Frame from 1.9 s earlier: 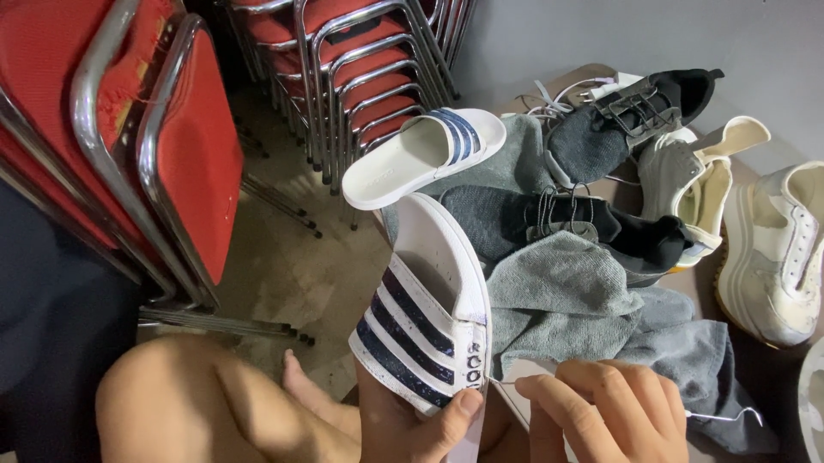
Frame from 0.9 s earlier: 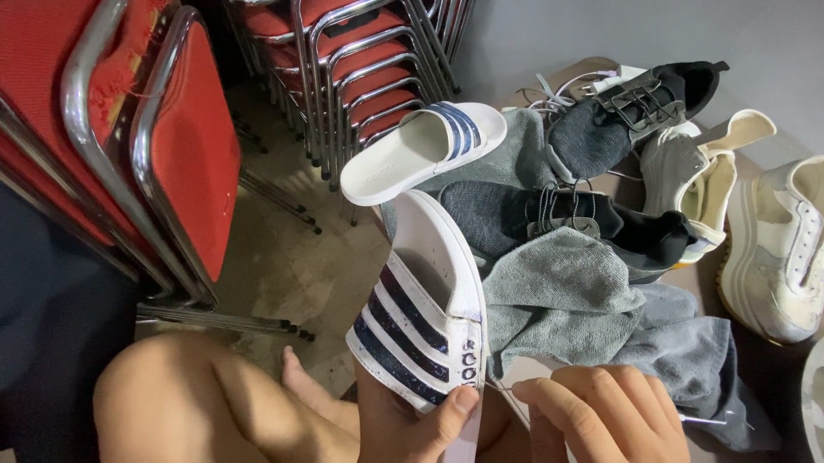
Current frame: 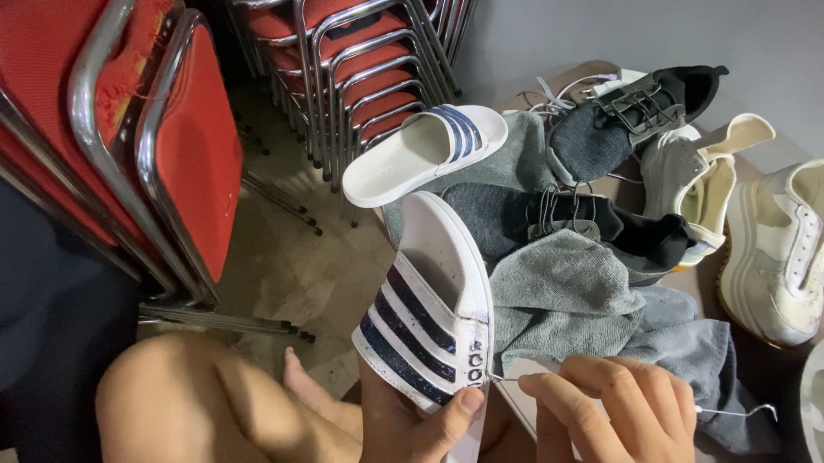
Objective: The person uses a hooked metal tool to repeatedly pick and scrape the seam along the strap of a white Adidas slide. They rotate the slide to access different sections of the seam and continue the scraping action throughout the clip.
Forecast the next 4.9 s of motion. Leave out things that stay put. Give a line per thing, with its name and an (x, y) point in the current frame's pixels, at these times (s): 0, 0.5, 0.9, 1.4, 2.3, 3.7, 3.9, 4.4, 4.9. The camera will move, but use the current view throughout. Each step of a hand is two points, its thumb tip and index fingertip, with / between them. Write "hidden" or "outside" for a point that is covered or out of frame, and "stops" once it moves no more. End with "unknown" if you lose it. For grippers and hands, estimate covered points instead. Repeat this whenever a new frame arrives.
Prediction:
white slide with navy stripes: (430, 325) (429, 327) (430, 328) (431, 328) (429, 327) (439, 330) (440, 332) (455, 335) (438, 324)
hooked metal pick tool: (624, 397) (628, 405) (630, 408) (627, 408) (600, 408) (606, 397) (609, 397) (613, 389) (532, 397)
left hand: (472, 397)/(399, 305) (472, 399)/(397, 302) (475, 400)/(399, 302) (473, 399)/(399, 306) (467, 393)/(405, 297) (463, 383)/(413, 295) (465, 388)/(418, 296) (485, 405)/(432, 295) (479, 393)/(414, 305)
right hand: (551, 374)/(531, 377) (550, 381)/(530, 383) (554, 380)/(532, 383) (551, 378)/(531, 384) (563, 377)/(531, 388) (545, 378)/(525, 381) (551, 369)/(529, 376) (570, 359)/(558, 365) (468, 431)/(519, 335)

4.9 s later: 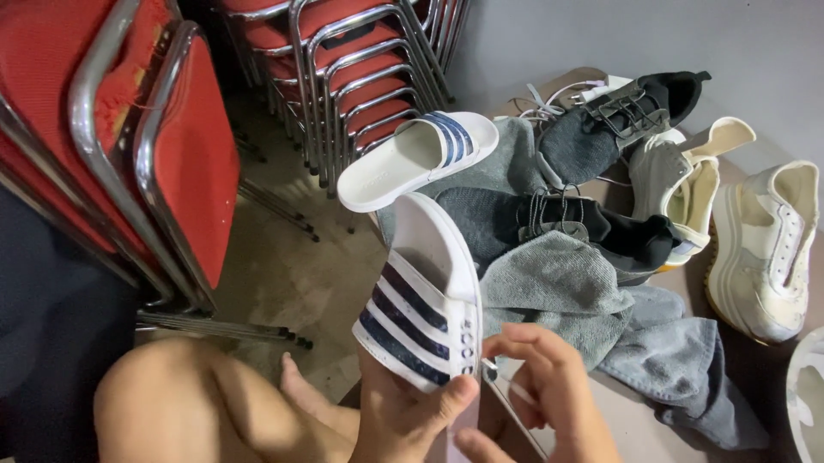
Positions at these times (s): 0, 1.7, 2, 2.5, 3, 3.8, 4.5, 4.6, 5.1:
white slide with navy stripes: (427, 322) (318, 390) (320, 386) (308, 375) (303, 371) (310, 374) (316, 381) (322, 385) (336, 394)
hooked metal pick tool: (518, 390) outside outside (351, 446) (350, 410) (362, 412) (367, 419) (367, 428) outside
left hand: (466, 386)/(405, 304) (284, 344)/(329, 341) (286, 354)/(299, 339) (291, 354)/(286, 338) (297, 361)/(281, 333) (309, 369)/(287, 337) (312, 366)/(294, 335) (316, 367)/(304, 338) (332, 378)/(320, 347)
right hand: (457, 424)/(505, 330) (486, 426)/(496, 437) outside (321, 444)/(312, 441) (318, 408)/(311, 383) (347, 409)/(353, 401) (361, 419)/(367, 405) (362, 427)/(362, 425) (371, 453)/(364, 443)

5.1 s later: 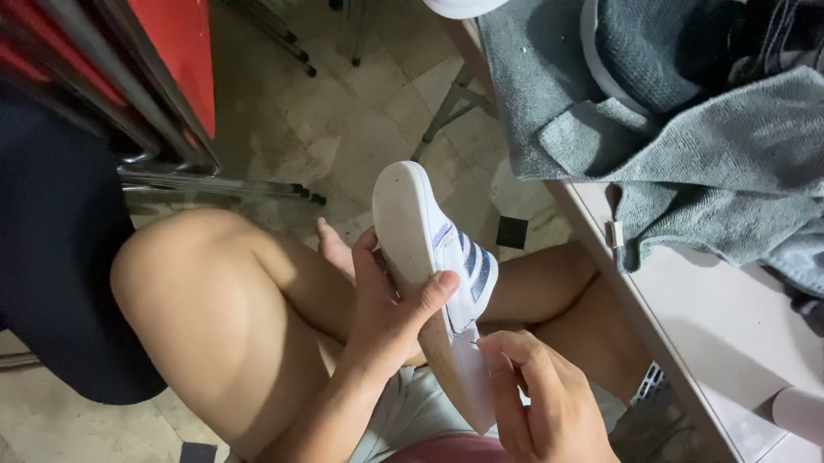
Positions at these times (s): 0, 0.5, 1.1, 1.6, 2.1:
white slide with navy stripes: (436, 289) (451, 290) (506, 341) (593, 368) outside
hooked metal pick tool: (518, 379) (548, 400) (616, 422) outside outside
left hand: (445, 278)/(394, 226) (463, 303)/(360, 227) (511, 358)/(453, 276) (513, 388)/(423, 260) outside/(505, 375)
right hand: (499, 360)/(487, 348) (526, 376)/(515, 370) (547, 446)/(586, 389) outside/(698, 443) outside

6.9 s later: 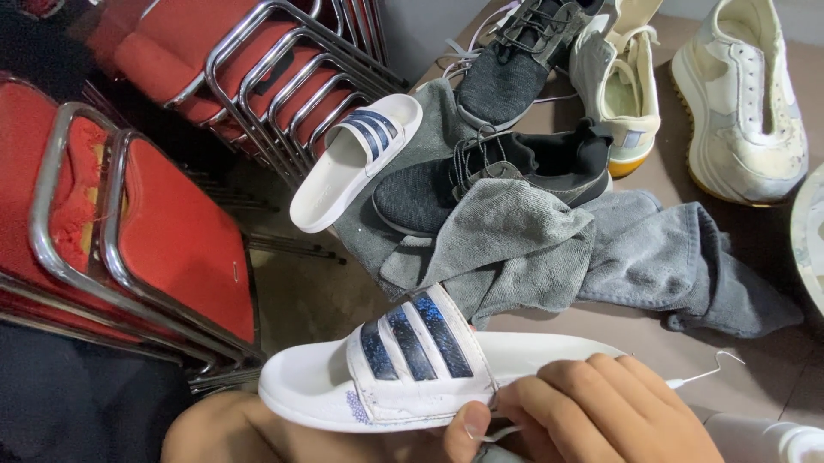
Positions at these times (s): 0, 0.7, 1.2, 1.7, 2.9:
white slide with navy stripes: hidden (403, 346) (401, 335) (334, 327) (293, 327)
hooked metal pick tool: (612, 403) (566, 363) (540, 357) (568, 313) hidden
right hand: (511, 389)/(516, 385) (559, 360)/(560, 394) (532, 366)/(528, 405) (539, 320)/(560, 334) (562, 350)/(552, 321)

